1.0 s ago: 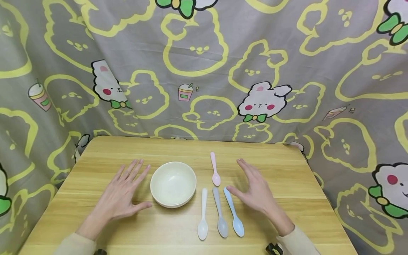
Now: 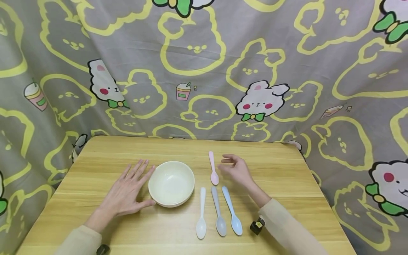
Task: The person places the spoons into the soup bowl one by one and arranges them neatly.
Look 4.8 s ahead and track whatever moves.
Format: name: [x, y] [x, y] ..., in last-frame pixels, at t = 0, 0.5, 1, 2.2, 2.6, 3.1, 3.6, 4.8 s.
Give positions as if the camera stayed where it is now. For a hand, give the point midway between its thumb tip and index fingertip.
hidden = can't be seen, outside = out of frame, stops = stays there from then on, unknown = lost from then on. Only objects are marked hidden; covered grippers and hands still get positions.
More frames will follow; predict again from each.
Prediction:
pink plastic spoon: [213, 169] [213, 169] [213, 169] [213, 169] [213, 169] [213, 168] [213, 168] [201, 158]
right hand: [221, 161] [217, 160] [215, 158] [212, 160] [211, 161] [211, 161] [211, 159] [199, 147]

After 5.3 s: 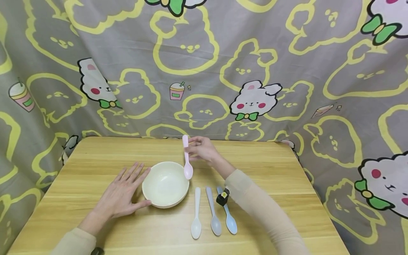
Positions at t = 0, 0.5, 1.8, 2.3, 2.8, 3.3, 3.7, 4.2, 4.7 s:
pink plastic spoon: [187, 158] [178, 162] [162, 173] [160, 176] [159, 178] [159, 179] stops
right hand: [185, 147] [175, 150] [158, 162] [155, 166] [154, 169] [154, 169] [156, 169] [161, 165] [168, 165]

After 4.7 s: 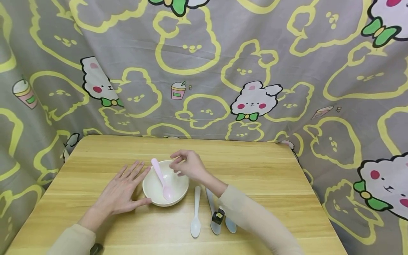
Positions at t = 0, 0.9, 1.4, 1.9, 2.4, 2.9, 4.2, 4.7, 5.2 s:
light blue plastic spoon: [229, 223] [229, 223] [229, 223] [229, 223] [229, 223] [229, 223] [230, 212] stops
right hand: [169, 163] [196, 162] [213, 168] [220, 179] [224, 186] [225, 193] [223, 197] stops

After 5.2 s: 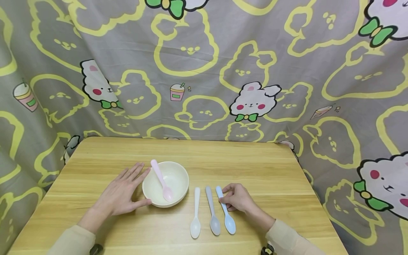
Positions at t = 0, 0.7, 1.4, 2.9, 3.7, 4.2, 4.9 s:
light blue plastic spoon: [226, 210] [226, 211] [225, 211] [222, 196] [209, 182] [195, 176] [183, 170]
right hand: [222, 199] [221, 200] [221, 200] [218, 184] [207, 170] [194, 164] [182, 158]

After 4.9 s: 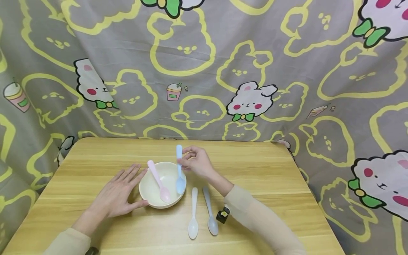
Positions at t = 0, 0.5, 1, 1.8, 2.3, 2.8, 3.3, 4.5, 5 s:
light blue plastic spoon: [180, 170] [173, 169] [171, 170] [168, 174] [166, 176] [165, 177] stops
right hand: [179, 158] [172, 157] [169, 159] [165, 163] [162, 165] [161, 166] [159, 167] [174, 167] [190, 170]

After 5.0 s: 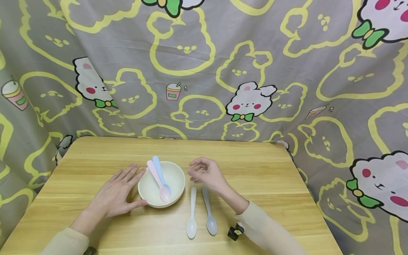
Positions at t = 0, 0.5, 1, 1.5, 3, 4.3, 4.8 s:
right hand: [189, 170] [203, 171] [209, 179] [210, 187] [206, 196] [205, 200] [205, 200]

